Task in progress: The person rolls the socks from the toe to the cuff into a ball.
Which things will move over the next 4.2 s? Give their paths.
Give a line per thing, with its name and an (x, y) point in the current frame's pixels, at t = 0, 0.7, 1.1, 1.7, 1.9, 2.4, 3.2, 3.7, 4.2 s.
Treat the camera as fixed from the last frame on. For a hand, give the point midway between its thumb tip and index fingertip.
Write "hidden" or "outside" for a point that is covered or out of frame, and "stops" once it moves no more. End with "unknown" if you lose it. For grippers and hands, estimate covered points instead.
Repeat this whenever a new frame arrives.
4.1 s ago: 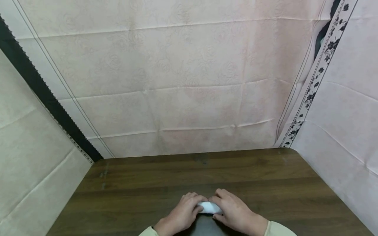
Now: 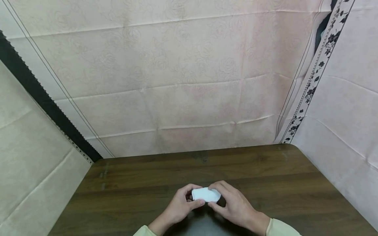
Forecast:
white socks: (206, 195) (209, 199) (210, 195) (211, 191) (211, 191) (209, 188) (207, 188) stops
left hand: (203, 195) (204, 199) (203, 191) (201, 188) (200, 188) (194, 180) (196, 178) (197, 178) (200, 178)
right hand: (207, 197) (207, 199) (208, 195) (207, 189) (207, 190) (208, 187) (204, 187) stops

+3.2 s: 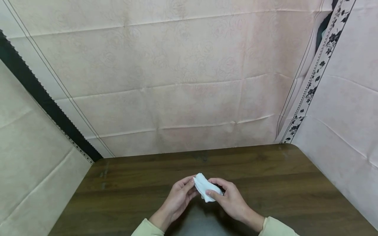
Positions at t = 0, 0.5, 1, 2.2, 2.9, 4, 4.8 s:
left hand: (196, 177) (197, 177) (200, 178) (202, 177) (202, 181) (206, 187) (202, 183)
right hand: (204, 187) (204, 187) (203, 185) (203, 179) (205, 176) (204, 176) (210, 183)

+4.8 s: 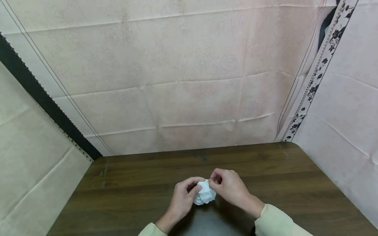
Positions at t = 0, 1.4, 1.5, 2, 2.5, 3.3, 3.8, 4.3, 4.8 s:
white socks: (204, 193) (204, 189) (205, 188) (202, 185) (202, 181) (199, 179) (202, 176) stops
left hand: (202, 182) (205, 183) (205, 184) (200, 179) (197, 175) (193, 171) (194, 172) (198, 178) (199, 176)

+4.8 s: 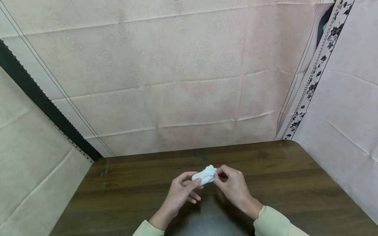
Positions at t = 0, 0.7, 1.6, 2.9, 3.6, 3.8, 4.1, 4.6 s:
white socks: (205, 176) (201, 175) (202, 183) (201, 190) (202, 193) (203, 198) (204, 195) (205, 192)
left hand: (199, 176) (194, 175) (194, 183) (193, 184) (192, 185) (194, 190) (198, 189) (201, 186)
right hand: (214, 176) (212, 179) (212, 178) (207, 182) (207, 181) (205, 184) (203, 183) (201, 176)

